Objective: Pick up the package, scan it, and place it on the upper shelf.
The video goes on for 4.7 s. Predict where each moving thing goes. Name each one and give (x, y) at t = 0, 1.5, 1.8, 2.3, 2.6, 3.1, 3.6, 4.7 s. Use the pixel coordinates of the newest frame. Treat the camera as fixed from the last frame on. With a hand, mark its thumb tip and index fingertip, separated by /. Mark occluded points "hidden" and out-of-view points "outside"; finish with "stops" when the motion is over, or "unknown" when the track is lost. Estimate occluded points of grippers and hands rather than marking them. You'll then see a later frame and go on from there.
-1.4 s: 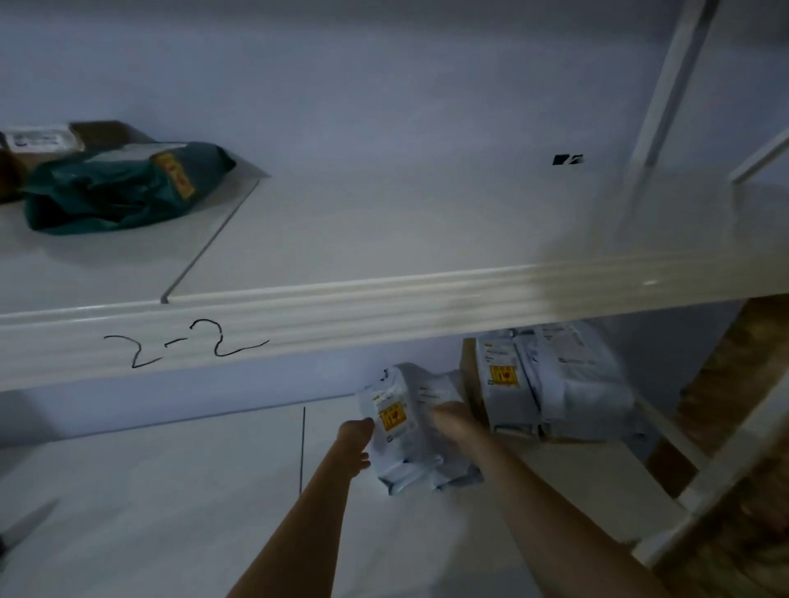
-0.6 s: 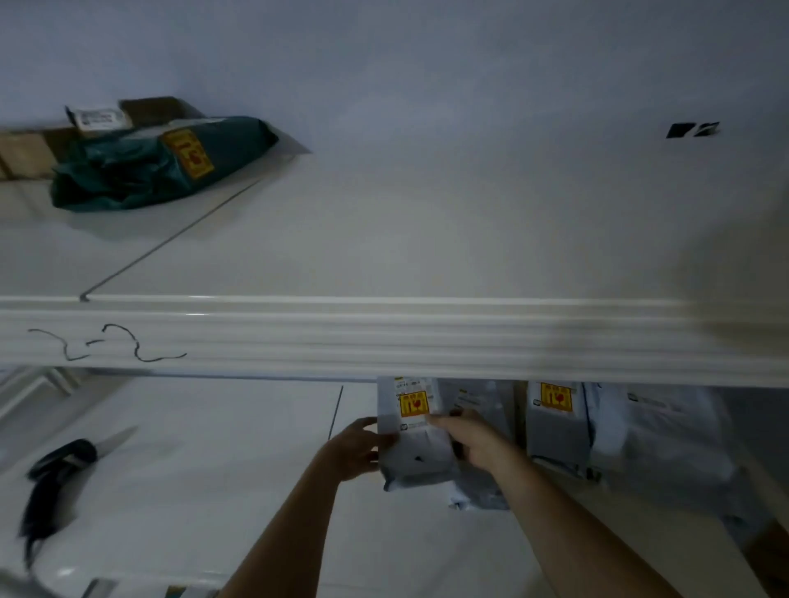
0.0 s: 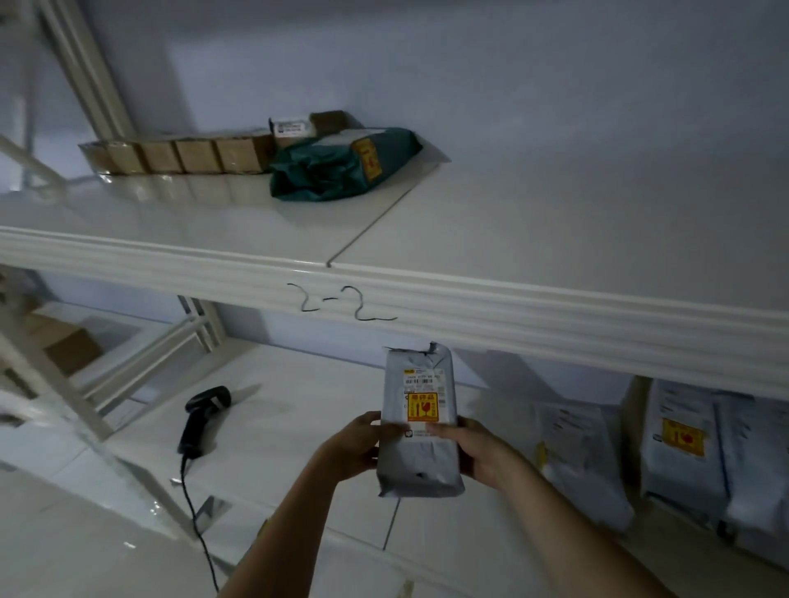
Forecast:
gray mailer with yellow fragile sticker: (419, 422) (253, 381) (249, 398) (241, 394) (249, 389) (247, 391) (248, 391) (250, 397)
black corded barcode scanner: (200, 418) (197, 418) (188, 404) (177, 381) (188, 373) (185, 375) (189, 374) (191, 407)
left hand: (409, 430)/(406, 421) (205, 412)/(202, 422) (195, 402)/(199, 409) (187, 378)/(183, 384) (196, 371)/(192, 378) (190, 373)/(187, 381) (191, 372)/(190, 381) (191, 413)/(186, 412)
right hand: (422, 430)/(419, 421) (252, 380)/(258, 382) (243, 405)/(255, 403) (226, 414)/(255, 403) (232, 409)/(261, 398) (231, 409)/(260, 399) (232, 410)/(262, 400) (239, 411)/(264, 404)

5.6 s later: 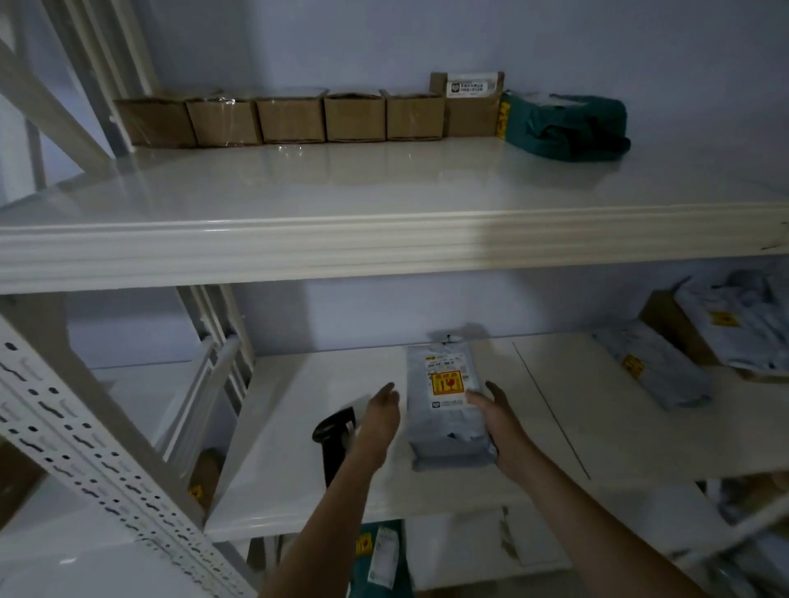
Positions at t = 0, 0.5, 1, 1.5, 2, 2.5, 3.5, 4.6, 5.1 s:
gray mailer with yellow fragile sticker: (446, 402) (588, 387) outside outside outside (681, 127) (659, 123) stops
left hand: (398, 395)/(402, 389) (543, 372)/(561, 376) outside outside outside/(752, 23) (685, 122)/(645, 104) (716, 76)/(665, 72) (784, 337)/outside (662, 350)/(660, 355)
right hand: (463, 393)/(474, 383) (630, 349)/(592, 360) outside outside outside (707, 125)/(682, 99) (726, 91)/(720, 61) outside (715, 350)/(706, 355)

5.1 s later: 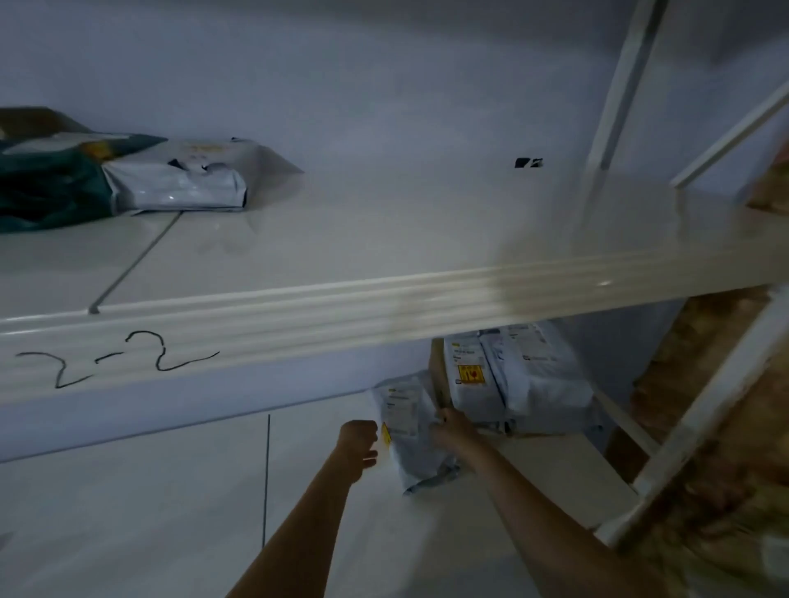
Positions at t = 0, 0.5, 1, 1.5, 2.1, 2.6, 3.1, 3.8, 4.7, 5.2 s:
gray mailer with slanted white label: (415, 432) (412, 436) (394, 461) (340, 457) (121, 561) (21, 566) (53, 537) (42, 569) (26, 562) (27, 563)
right hand: (432, 423)/(429, 427) (432, 442)/(446, 427) (414, 450)/(415, 455) (351, 452)/(344, 449) (69, 589)/(90, 569) outside outside/(15, 529) outside outside outside

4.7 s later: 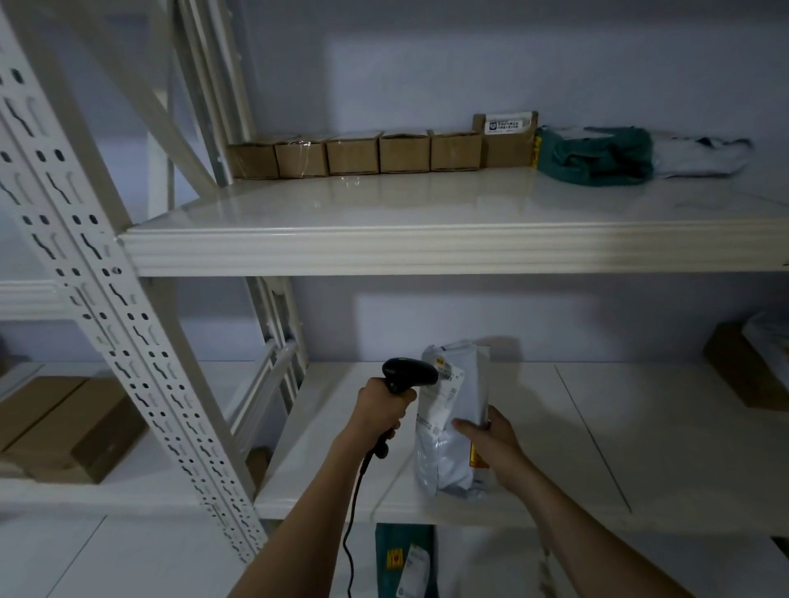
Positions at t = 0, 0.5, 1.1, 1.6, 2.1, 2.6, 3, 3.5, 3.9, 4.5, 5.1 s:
gray mailer with slanted white label: (452, 419) (452, 420) (454, 416) (457, 420) (454, 429) (503, 418) (628, 412) outside outside outside (783, 154)
black corded barcode scanner: (397, 397) (401, 396) (401, 393) (380, 425) (378, 440) (370, 442) stops
left hand: (409, 395)/(406, 404) (412, 394)/(410, 402) (411, 392)/(407, 400) (390, 428)/(388, 427) (381, 442)/(376, 450) (470, 396)/(486, 387) (595, 384)/(613, 383) outside outside outside outside/(746, 150)
right hand: (453, 420)/(463, 410) (453, 421)/(463, 408) (455, 417)/(467, 405) (462, 417)/(467, 412) (467, 410)/(475, 419) (524, 384)/(514, 396) (681, 364)/(657, 373) outside outside outside outside

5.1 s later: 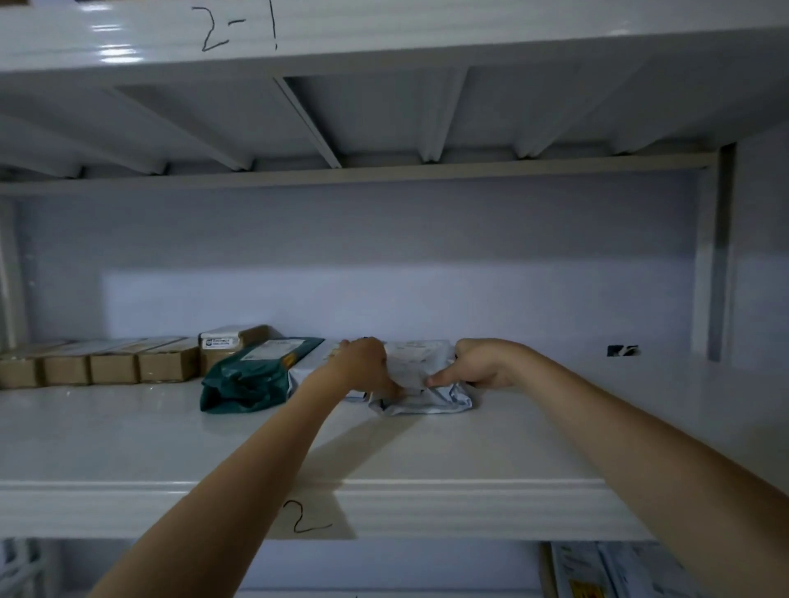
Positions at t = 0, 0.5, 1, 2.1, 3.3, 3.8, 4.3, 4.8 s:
gray mailer with slanted white label: (419, 376) (402, 367) stops
left hand: (405, 391)/(381, 373) (371, 374)/(367, 356) (463, 393)/(451, 377) (637, 593)/(656, 595) outside outside outside outside
right hand: (424, 382)/(430, 375) (407, 368)/(410, 375) (467, 379)/(492, 369) outside outside outside outside outside

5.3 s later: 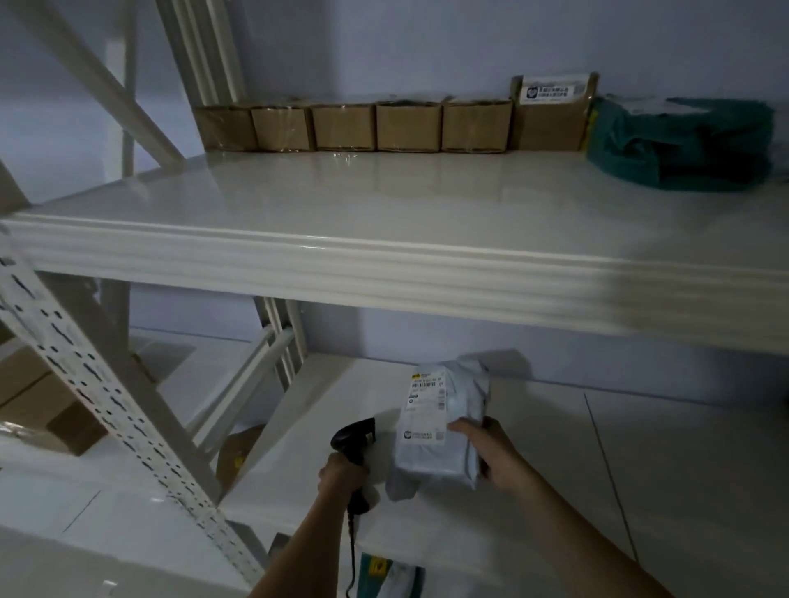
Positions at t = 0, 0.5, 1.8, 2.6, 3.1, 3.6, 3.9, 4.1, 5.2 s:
bulky gray mailer with white label: (440, 424) (444, 442) (456, 433) (466, 455) (502, 440) (618, 475) outside outside hidden
black corded barcode scanner: (353, 459) (357, 435) (384, 412) (368, 462) (365, 460) (365, 460) (365, 460) (365, 460) hidden
left hand: (362, 465)/(350, 468) (366, 436)/(366, 437) (394, 409)/(395, 418) (377, 464)/(367, 476) (448, 415)/(452, 407) (580, 429)/(607, 453) (756, 501)/(778, 532) outside unknown
right hand: (448, 429)/(450, 424) (441, 456)/(472, 447) (446, 456)/(494, 436) (480, 453)/(479, 461) (524, 429)/(513, 427) (667, 447)/(666, 427) outside outside unknown

